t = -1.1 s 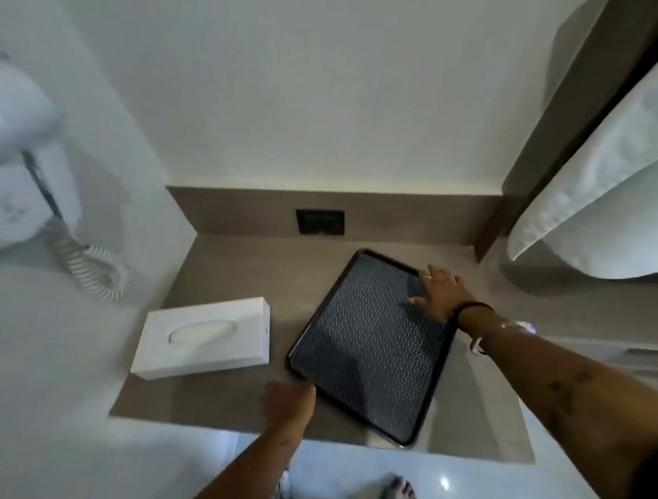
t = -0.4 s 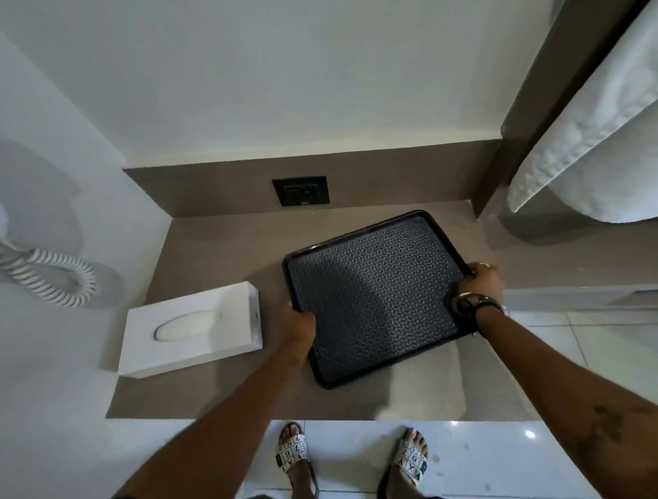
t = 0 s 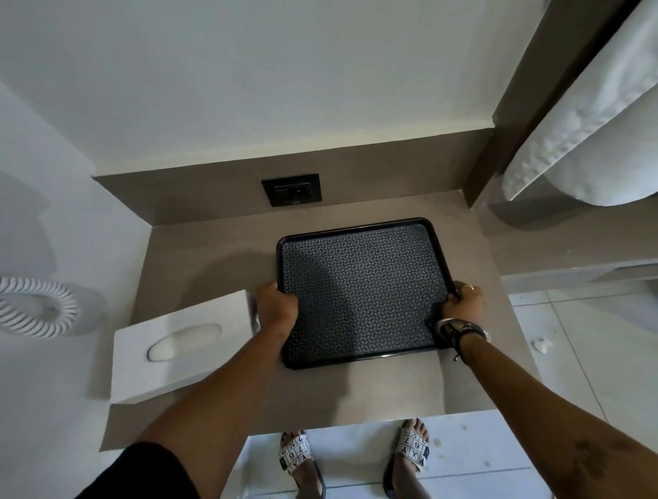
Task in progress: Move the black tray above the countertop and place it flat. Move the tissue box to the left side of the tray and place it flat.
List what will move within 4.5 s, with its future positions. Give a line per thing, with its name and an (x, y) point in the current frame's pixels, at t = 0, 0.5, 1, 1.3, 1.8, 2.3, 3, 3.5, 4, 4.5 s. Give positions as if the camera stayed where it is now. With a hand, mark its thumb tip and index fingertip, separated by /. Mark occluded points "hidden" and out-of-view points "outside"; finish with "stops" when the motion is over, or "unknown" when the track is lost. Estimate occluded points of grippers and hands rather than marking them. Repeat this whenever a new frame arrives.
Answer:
black textured tray: (365, 293) (368, 288) (364, 265) (361, 253) stops
white tissue box: (185, 344) (185, 344) (185, 344) (185, 344) (185, 344) (188, 337) (172, 286) (159, 289) (155, 280) (150, 265)
left hand: (286, 299)/(291, 302) (367, 361)/(336, 325) (363, 353)/(334, 317) (360, 343)/(331, 308) (306, 329)/(275, 281) (202, 377)/(197, 295) (210, 275)/(140, 268) (209, 318)/(172, 280) (208, 309)/(171, 276) (194, 292)/(164, 261)
right hand: (454, 303)/(452, 289) (385, 363)/(403, 322) (367, 349)/(388, 311) (365, 331)/(383, 293) (332, 385)/(340, 333) (259, 400)/(274, 343) (259, 400)/(273, 344) (258, 406)/(271, 353) (265, 414)/(265, 357) (265, 412)/(265, 355)

